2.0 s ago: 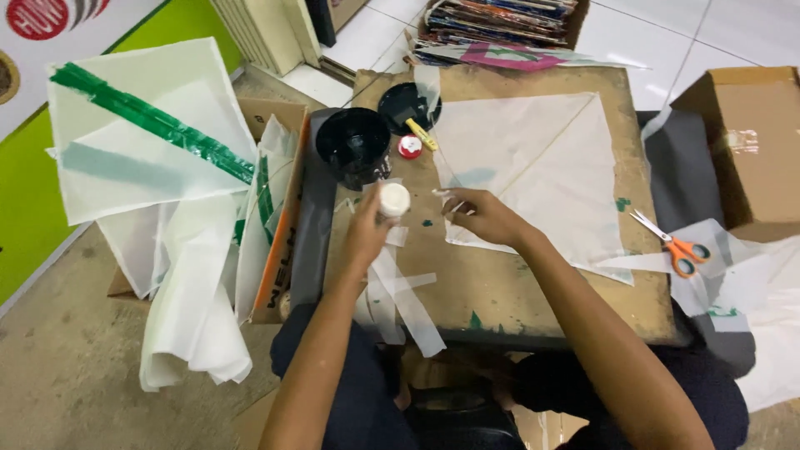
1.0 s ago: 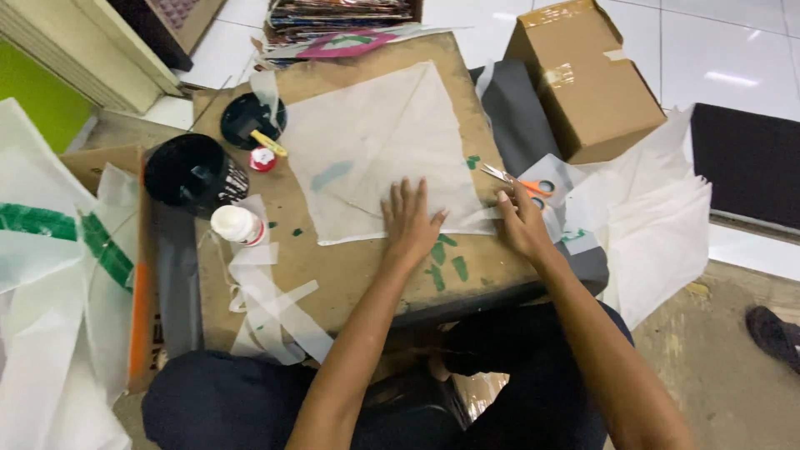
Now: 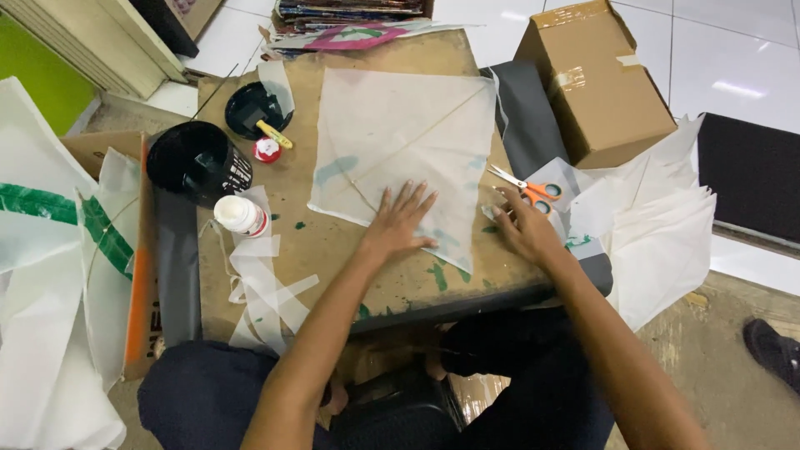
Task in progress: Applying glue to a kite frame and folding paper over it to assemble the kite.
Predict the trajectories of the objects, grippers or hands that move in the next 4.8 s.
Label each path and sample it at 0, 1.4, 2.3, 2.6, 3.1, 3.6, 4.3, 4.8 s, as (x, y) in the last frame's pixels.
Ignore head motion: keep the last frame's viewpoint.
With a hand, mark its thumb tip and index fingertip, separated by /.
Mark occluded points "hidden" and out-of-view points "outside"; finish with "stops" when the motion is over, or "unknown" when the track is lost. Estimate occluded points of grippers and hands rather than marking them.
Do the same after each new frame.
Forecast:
white paper kite with bamboo frame: (402, 156) (385, 141) (384, 139) stops
left hand: (438, 248)/(437, 195) (410, 231)/(392, 191) (408, 216)/(384, 184) (411, 221)/(388, 187) (412, 221)/(387, 185) (412, 222)/(386, 185) (379, 194)/(365, 168) (248, 199)/(244, 175)
right hand: (495, 211)/(497, 190) (434, 264)/(438, 238) (422, 261)/(428, 224) (426, 261)/(434, 226) (408, 260)/(426, 223) (403, 246)/(433, 214) (460, 189)/(475, 169) (327, 194)/(324, 172)

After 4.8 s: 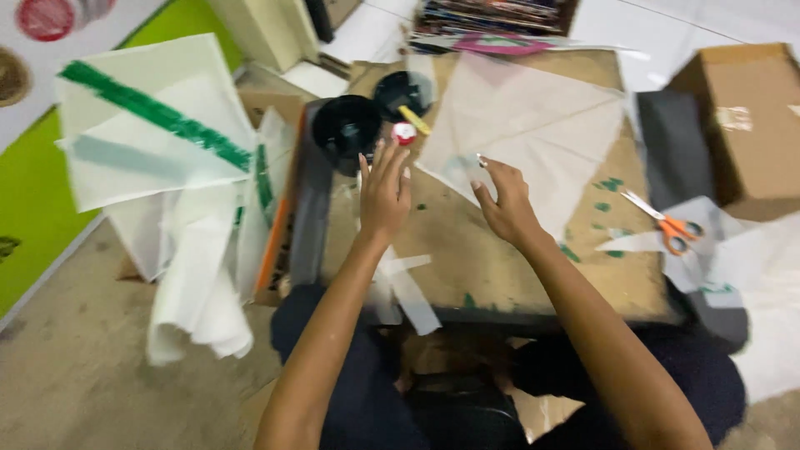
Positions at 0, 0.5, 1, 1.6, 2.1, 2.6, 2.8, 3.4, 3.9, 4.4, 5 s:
left hand: (405, 172)/(409, 150) (356, 200)/(360, 175) (378, 207)/(368, 172) (381, 209)/(370, 174) (380, 205)/(367, 171) (376, 185)/(342, 154) (418, 190)/(409, 163) (545, 211)/(548, 186) (555, 217)/(546, 187) stops
right hand: (475, 183)/(477, 162) (391, 199)/(378, 178) (376, 203)/(381, 187) (398, 216)/(388, 196) (395, 205)/(382, 188) (461, 191)/(450, 160) (533, 203)/(530, 167) (577, 240)/(581, 211) stops

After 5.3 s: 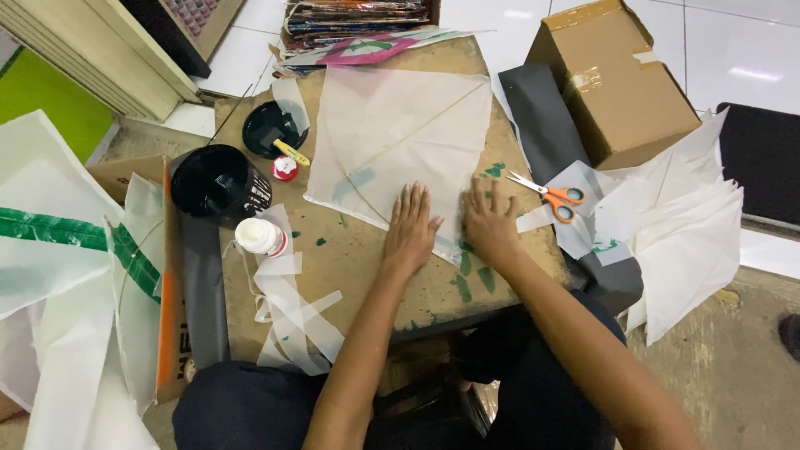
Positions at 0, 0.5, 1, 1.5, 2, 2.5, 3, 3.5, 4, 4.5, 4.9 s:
white paper kite with bamboo frame: (401, 151) (401, 153) (401, 153) (404, 181) (405, 188) (405, 189) (436, 158) (417, 153) (412, 153) stops
left hand: (444, 218)/(427, 190) (446, 219)/(427, 191) (441, 213)/(425, 187) (446, 248)/(434, 220) (416, 264)/(412, 240) (445, 262)/(420, 231) (443, 259)/(434, 204) (379, 232)/(362, 186) (377, 294)/(361, 267) (380, 290)/(372, 266) (369, 276)/(370, 266)
right hand: (466, 222)/(466, 195) (477, 205)/(479, 176) (472, 196)/(479, 165) (469, 204)/(464, 179) (475, 204)/(472, 181) (460, 222)/(450, 202) (470, 207)/(466, 184) (455, 214)/(451, 189) (410, 248)/(394, 226) (395, 270)/(381, 250) (394, 271)/(378, 252)

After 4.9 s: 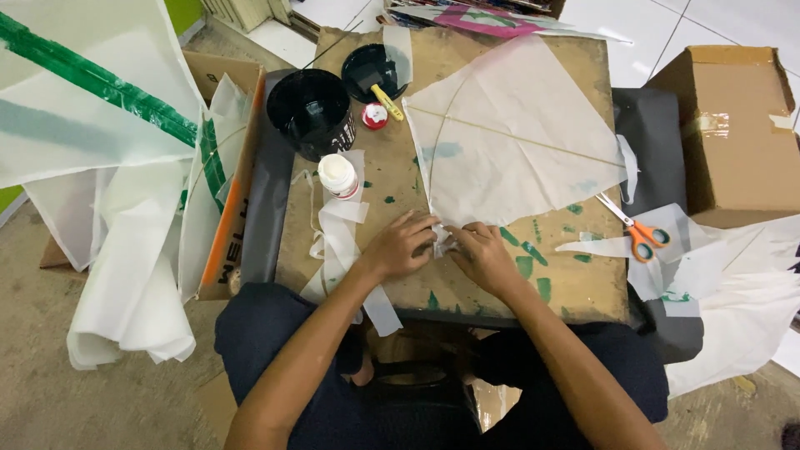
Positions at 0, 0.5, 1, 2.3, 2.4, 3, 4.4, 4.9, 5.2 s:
left hand: (431, 250)/(434, 241) (438, 260)/(438, 244) (438, 248)/(437, 245) (433, 241)/(439, 231) (438, 243)/(442, 228) (431, 239)/(444, 221) (453, 228)/(451, 222) (445, 223)/(450, 215) (459, 226)/(452, 210)
right hand: (454, 253)/(447, 230) (454, 244)/(450, 226) (459, 249)/(454, 229) (454, 242)/(456, 218) (450, 242)/(456, 216) (476, 226)/(479, 198) (481, 218)/(482, 208) (473, 221)/(471, 200) (473, 217)/(471, 194)

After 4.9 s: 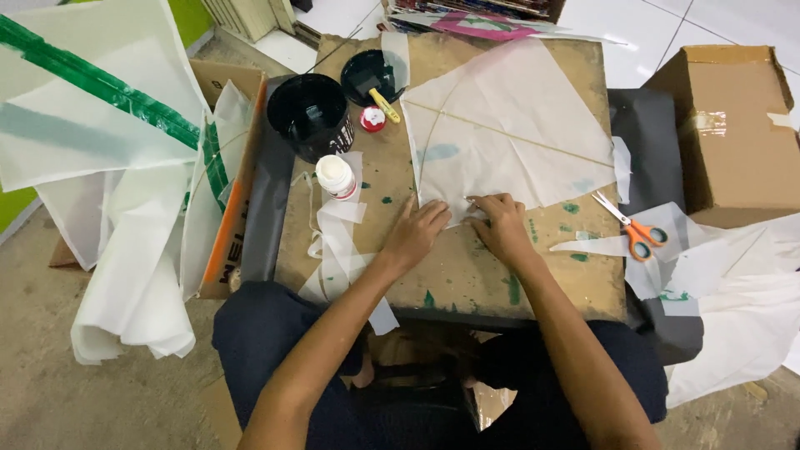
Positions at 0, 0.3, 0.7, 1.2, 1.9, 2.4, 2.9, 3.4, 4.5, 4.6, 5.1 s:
white paper kite with bamboo frame: (502, 135) (503, 134) (503, 135) (504, 136) (505, 135) (515, 144) (504, 150) (502, 149) (512, 168) (524, 171) (533, 174)
left hand: (443, 225)/(449, 217) (456, 228)/(451, 212) (456, 222)/(437, 184) (456, 224)/(440, 171) (484, 224)/(486, 199) (484, 235)/(482, 196) (489, 196)/(472, 162) (510, 218)/(492, 178) (441, 191)/(433, 161) (441, 188)/(433, 159) (433, 195)/(428, 162)
right hand: (472, 223)/(469, 203) (471, 219)/(469, 196) (472, 218)/(483, 179) (514, 205)/(524, 163) (526, 201)/(524, 173) (545, 189)/(547, 167) (543, 186)/(548, 165) (547, 190)/(555, 165) (484, 219)/(493, 183) (493, 218)/(503, 183) (486, 216)/(499, 178)

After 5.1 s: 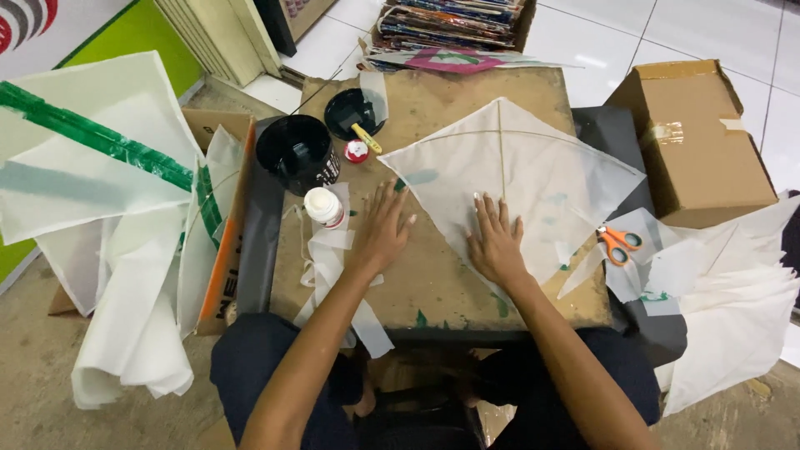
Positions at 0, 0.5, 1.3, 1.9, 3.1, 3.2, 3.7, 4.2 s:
left hand: (414, 217)/(407, 187) (352, 201)/(351, 177) (315, 225)/(307, 193) (317, 227)/(310, 189) (318, 226)/(308, 187) (318, 227)/(304, 185) (319, 204)/(301, 176) (385, 209)/(401, 191)
right hand: (466, 233)/(475, 197) (451, 207)/(455, 176) (334, 224)/(324, 206) (329, 222)/(332, 203) (340, 222)/(334, 212) (338, 214)/(325, 195) (410, 191)/(399, 169) (424, 236)/(426, 209)

